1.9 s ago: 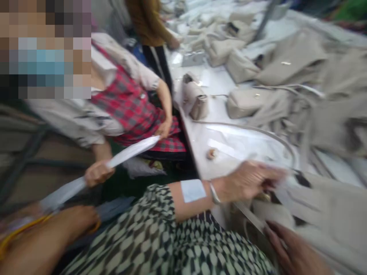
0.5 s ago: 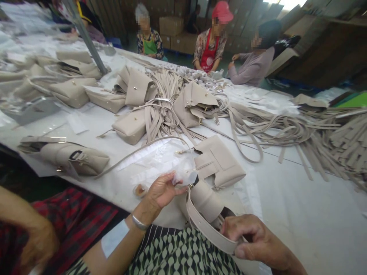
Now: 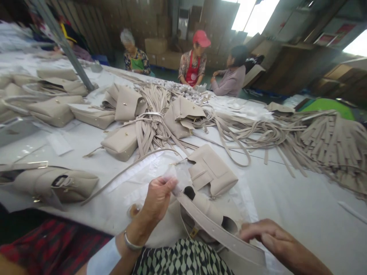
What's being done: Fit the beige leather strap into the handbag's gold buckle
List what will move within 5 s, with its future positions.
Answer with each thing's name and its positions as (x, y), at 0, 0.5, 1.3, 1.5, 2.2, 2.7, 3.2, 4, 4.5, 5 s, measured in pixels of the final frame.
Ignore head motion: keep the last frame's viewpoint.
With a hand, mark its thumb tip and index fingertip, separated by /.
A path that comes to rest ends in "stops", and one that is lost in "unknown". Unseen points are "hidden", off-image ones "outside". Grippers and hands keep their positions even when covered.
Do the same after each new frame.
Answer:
beige leather strap: (215, 229) (207, 186) (206, 180) (203, 182) (213, 185) (240, 192) (236, 189) (247, 210) (243, 203) (237, 227)
translucent plastic sleeve: (177, 180) (174, 149) (174, 153) (179, 154) (176, 142) (203, 141) (199, 128) (229, 170) (236, 191) (232, 217)
left hand: (178, 179)/(176, 180) (181, 145)/(178, 148) (172, 147)/(171, 147) (180, 149)/(177, 151) (183, 140)/(180, 140) (227, 158)/(223, 163) (227, 154)/(224, 156) (240, 177)/(234, 177) (248, 207)/(242, 211) (223, 184)/(230, 195)
right hand: (256, 234)/(238, 240) (206, 199)/(202, 199) (208, 182)/(207, 192) (204, 185)/(202, 193) (229, 213)/(229, 216) (234, 194)/(233, 199) (246, 204)/(246, 213) (253, 226)/(250, 238) (253, 214)/(238, 218) (240, 235)/(240, 243)

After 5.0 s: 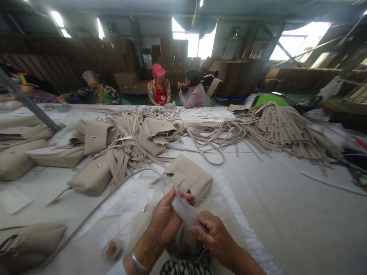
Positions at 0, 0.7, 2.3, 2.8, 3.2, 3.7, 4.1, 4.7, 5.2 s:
beige leather strap: (189, 218) (189, 217) (188, 200) (187, 203) (179, 213) (183, 189) (177, 191) (192, 208) (192, 210)
translucent plastic sleeve: (185, 210) (184, 212) (182, 192) (185, 201) (177, 209) (179, 183) (172, 186) (192, 209) (191, 210)
left hand: (173, 183)/(180, 191) (177, 192)/(181, 199) (204, 207)/(207, 213) unknown
right hand: (192, 224)/(199, 233) (197, 236)/(198, 229) unknown

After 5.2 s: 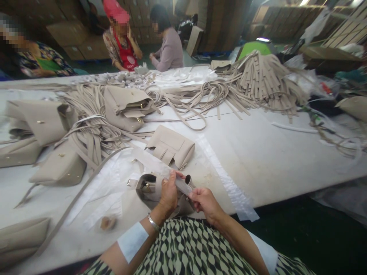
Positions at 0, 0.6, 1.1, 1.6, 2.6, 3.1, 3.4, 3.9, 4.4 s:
beige leather strap: (172, 176) (160, 166) (140, 162) (111, 162) (111, 185) (121, 189) (127, 191) (135, 194) (152, 183)
translucent plastic sleeve: (172, 176) (154, 162) (140, 162) (111, 162) (125, 184) (159, 193) (178, 198) (208, 206) (213, 199)
right hand: (189, 192)/(191, 196) (153, 169)/(160, 172) unknown

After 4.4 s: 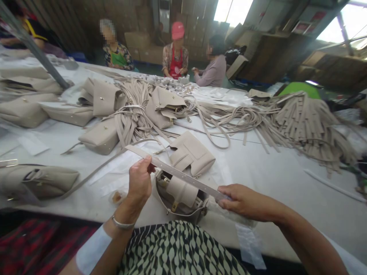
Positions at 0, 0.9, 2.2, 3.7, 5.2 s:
beige leather strap: (183, 177) (173, 173) (216, 179) outside outside
translucent plastic sleeve: (238, 215) (212, 207) (250, 220) outside outside
left hand: (151, 156)/(153, 163) (153, 154)/(155, 161) (213, 169)/(212, 170) outside outside
right hand: (220, 205)/(224, 209) (183, 180)/(184, 187) (220, 171)/(223, 180) outside outside

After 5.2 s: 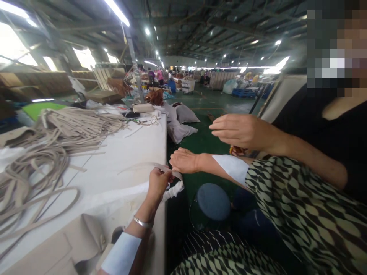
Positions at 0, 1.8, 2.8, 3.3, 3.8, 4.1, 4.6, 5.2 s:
beige handbag with gold buckle: (123, 244) (123, 244) (123, 244) (123, 244) (123, 244) (123, 244) (123, 244) outside
beige leather strap: (161, 167) (154, 161) (151, 165) (88, 198) outside outside outside outside
translucent plastic sleeve: (175, 186) (167, 180) (166, 184) (125, 188) (96, 217) (85, 235) (59, 274) hidden
left hand: (172, 170)/(170, 168) (162, 163)/(166, 167) (158, 166)/(160, 165) (81, 196)/(83, 193) outside outside outside unknown

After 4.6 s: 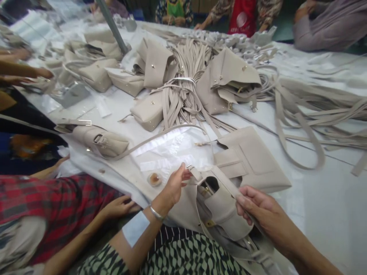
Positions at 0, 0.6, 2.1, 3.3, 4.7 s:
beige handbag with gold buckle: (221, 214) (223, 210) (229, 221) (231, 225) (232, 219)
beige leather strap: (232, 189) (220, 174) (240, 191) (275, 206) (252, 202)
translucent plastic sleeve: (264, 241) hidden outside outside outside
left hand: (183, 163)/(191, 171) (188, 156)/(194, 156) (207, 173)/(197, 161) (240, 208)/(245, 195) (230, 188)/(229, 176)
right hand: (238, 192)/(238, 202) (223, 176)/(225, 186) (237, 188)/(237, 194) (266, 202)/(255, 205) (263, 200)/(253, 214)

